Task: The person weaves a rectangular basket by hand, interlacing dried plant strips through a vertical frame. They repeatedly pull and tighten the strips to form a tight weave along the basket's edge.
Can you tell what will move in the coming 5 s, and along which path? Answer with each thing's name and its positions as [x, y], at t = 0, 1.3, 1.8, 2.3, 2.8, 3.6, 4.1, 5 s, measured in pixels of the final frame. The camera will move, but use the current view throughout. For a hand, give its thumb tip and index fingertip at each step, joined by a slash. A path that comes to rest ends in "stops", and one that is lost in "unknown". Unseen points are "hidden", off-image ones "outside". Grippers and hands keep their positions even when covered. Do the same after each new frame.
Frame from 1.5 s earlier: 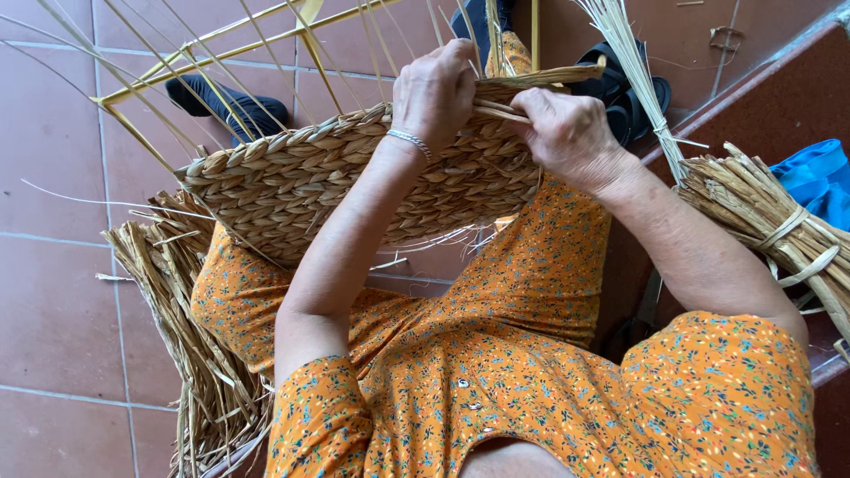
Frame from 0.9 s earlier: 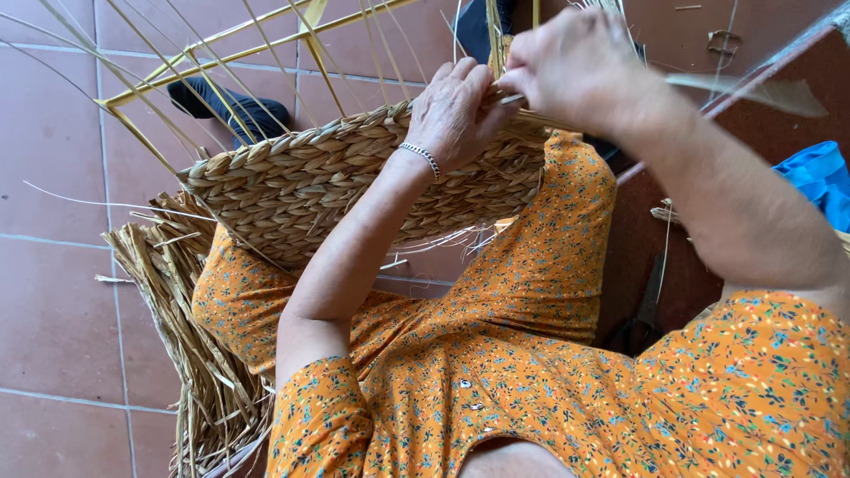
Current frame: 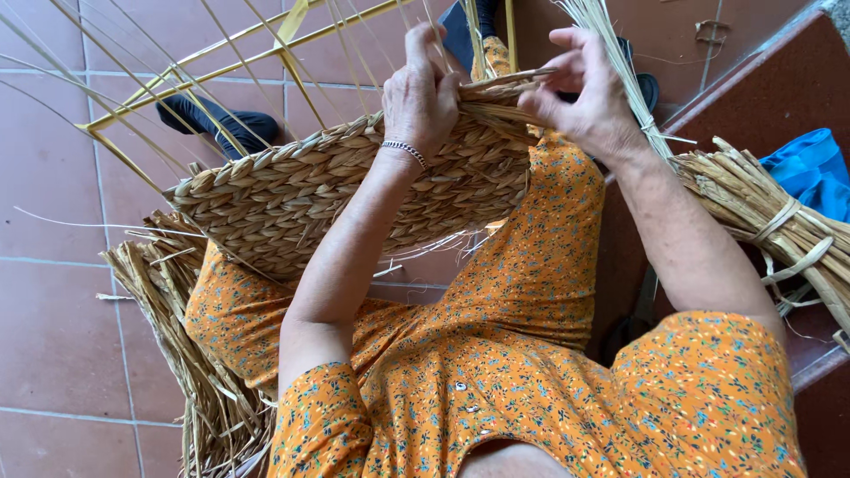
woven rectangular basket with frame: [343, 179] [429, 125] [436, 114] [437, 122] [425, 128] [353, 185] stops
dried plant strip: hidden hidden hidden [182, 257] [150, 294] [424, 189] [492, 179] [465, 96]
left hand: [452, 75]/[430, 31] [159, 283]/[165, 283] [212, 281]/[212, 284] [193, 250]/[184, 249] [152, 285]/[163, 280] [424, 211]/[437, 204] [472, 202]/[480, 188] [445, 127]/[445, 120]
right hand: [514, 113]/[548, 46] [573, 31]/[566, 23] [585, 17]/[583, 12] [591, 32]/[594, 26] [576, 40]/[573, 22] [449, 187]/[439, 159] [535, 141]/[513, 150] [470, 102]/[482, 98]

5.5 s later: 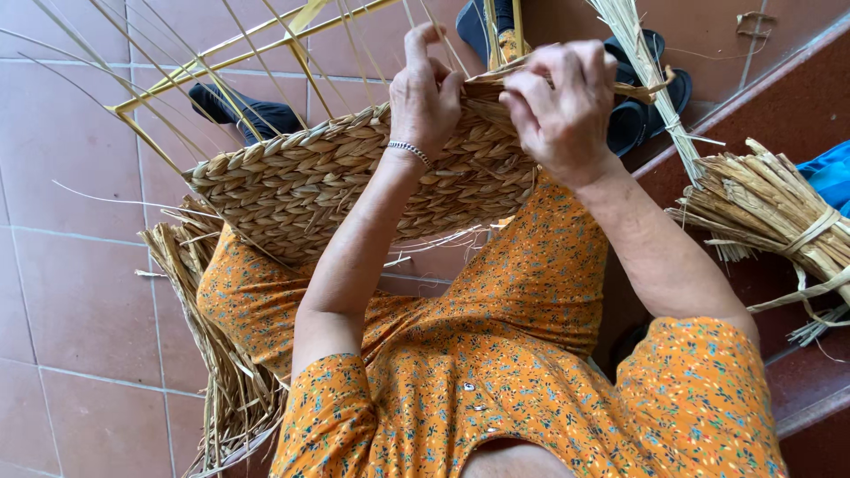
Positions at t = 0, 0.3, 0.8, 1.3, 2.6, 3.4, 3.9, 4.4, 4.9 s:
dried plant strip: [494, 80] [509, 80] [492, 72] [532, 61] [527, 37] [496, 7] [512, 16] [566, 53] [586, 48]
left hand: [456, 72]/[432, 29] [461, 70]/[458, 36] [485, 109]/[490, 69] [483, 79]/[480, 67] [500, 66]/[493, 64] [499, 69]/[508, 68] [492, 77]/[495, 46] [393, 140]/[401, 131] [383, 149]/[389, 142]
right hand: [500, 101]/[516, 94] [528, 117]/[537, 101] [519, 62]/[529, 46] [520, 67]/[536, 44] [554, 29]/[550, 23] [515, 38]/[496, 16] [517, 49]/[506, 42] [631, 8]/[614, 32] outside

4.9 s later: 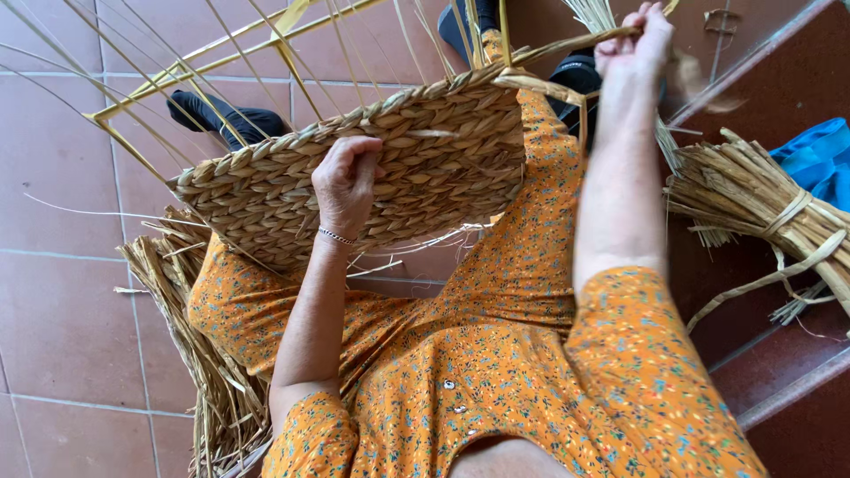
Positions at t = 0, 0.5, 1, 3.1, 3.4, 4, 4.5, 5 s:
woven rectangular basket with frame: [348, 170] [340, 159] [348, 164] [366, 161] [347, 142] [375, 167] [372, 163] [363, 168]
dried plant strip: [564, 46] [563, 26] [563, 26] [532, 32] [528, 25] [552, 31] [528, 32] [527, 43]
thin pale reed stick: hidden hidden hidden [617, 195] [630, 233] [523, 209] [526, 208] [518, 189]
left hand: [371, 151]/[376, 144] [379, 156]/[385, 150] [424, 113]/[431, 105] [475, 31]/outside [528, 94]/[531, 76] outside/[534, 12] [507, 31]/[501, 16] [494, 54]/[494, 49]
right hand: outside [617, 74]/[636, 57] [724, 38]/[714, 41] [642, 123]/[606, 110] [706, 152]/[689, 157] [513, 116]/[510, 102] [484, 112]/[485, 98] [487, 98]/[491, 72]

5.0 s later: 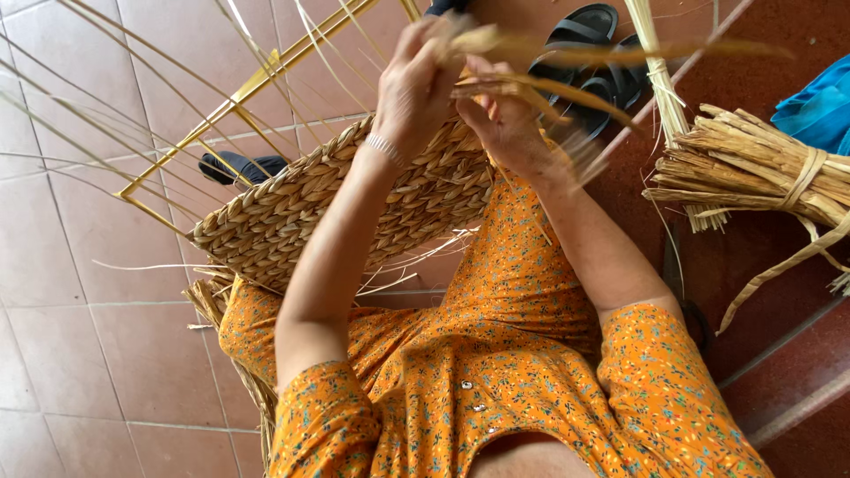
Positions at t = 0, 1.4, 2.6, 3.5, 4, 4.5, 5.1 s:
woven rectangular basket with frame: [352, 193] [342, 195] stops
dried plant strip: [485, 42] [440, 152] [407, 126] [411, 94] [428, 87] [419, 93] [403, 91]
left hand: [454, 61]/[452, 56] [442, 126]/[448, 100] [381, 150]/[373, 143] [418, 122]/[401, 127] [405, 54]/[371, 40] [431, 112]/[428, 102] [381, 110]/[371, 83]
right hand: [460, 103]/[463, 77] [456, 43]/[453, 43] [463, 69]/[457, 45] [446, 56]/[441, 56] [452, 66]/[441, 55] [438, 65]/[433, 51] [429, 69]/[431, 66]

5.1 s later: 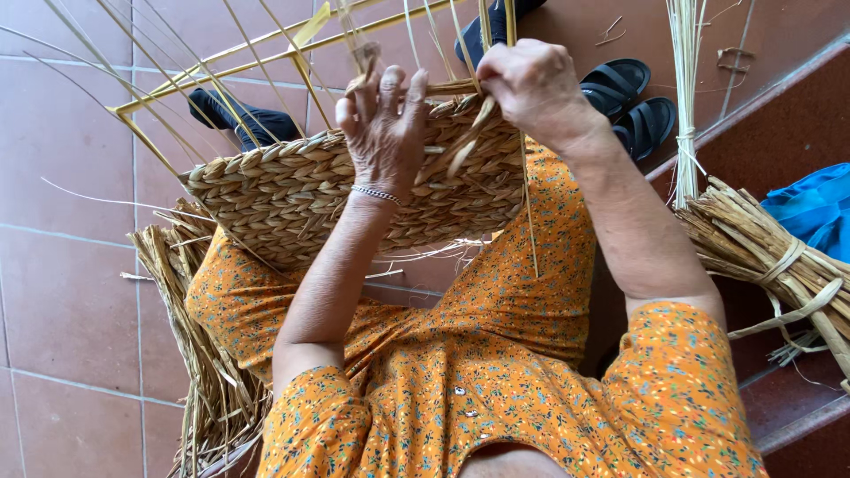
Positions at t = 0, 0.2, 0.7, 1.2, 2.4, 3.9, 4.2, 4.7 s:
dried plant strip: [445, 89] [441, 103] [398, 132] [443, 115] [438, 84] [413, 102] [392, 60] [393, 49]
left hand: [416, 101]/[417, 72] [407, 117]/[406, 112] [349, 167]/[343, 165] [410, 131]/[415, 126] [451, 130]/[437, 88] [400, 136]/[408, 124] [362, 123]/[373, 100] [432, 55]/[415, 51]
right hand: [481, 76]/[484, 74] [479, 81]/[481, 82] [476, 58]/[492, 44] [504, 105]/[480, 84] [469, 100]/[466, 90] [458, 97]/[447, 80] [448, 78]/[451, 73] [458, 77]/[454, 79]

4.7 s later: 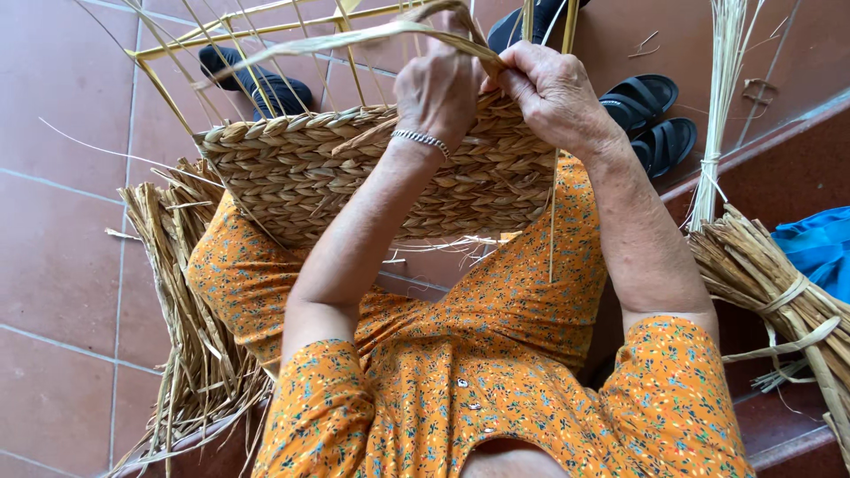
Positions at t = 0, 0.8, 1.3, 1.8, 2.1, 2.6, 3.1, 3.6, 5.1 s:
woven rectangular basket with frame: [375, 162] [372, 171] [374, 167] [382, 163] [379, 167] [379, 168] [380, 164] [383, 167] [447, 129]
dried plant strip: [432, 33] [395, 83] [441, 101] [448, 102] [438, 110] [411, 107] [425, 98] [449, 107] hidden
left hand: [468, 45]/[450, 38] [451, 130]/[457, 96] [419, 118]/[419, 96] [423, 133]/[420, 95] [412, 133]/[401, 134] [327, 146]/[332, 116] [396, 108]/[400, 89] [445, 69]/[449, 73] [215, 230]/[215, 226]
right hand: [498, 72]/[493, 74] [482, 82]/[480, 82] [475, 77]/[478, 77] outside/[528, 6] [475, 61]/[479, 67] [476, 57]/[468, 49] [470, 86]/[473, 75] [476, 76]/[469, 66] [544, 19]/[547, 29]

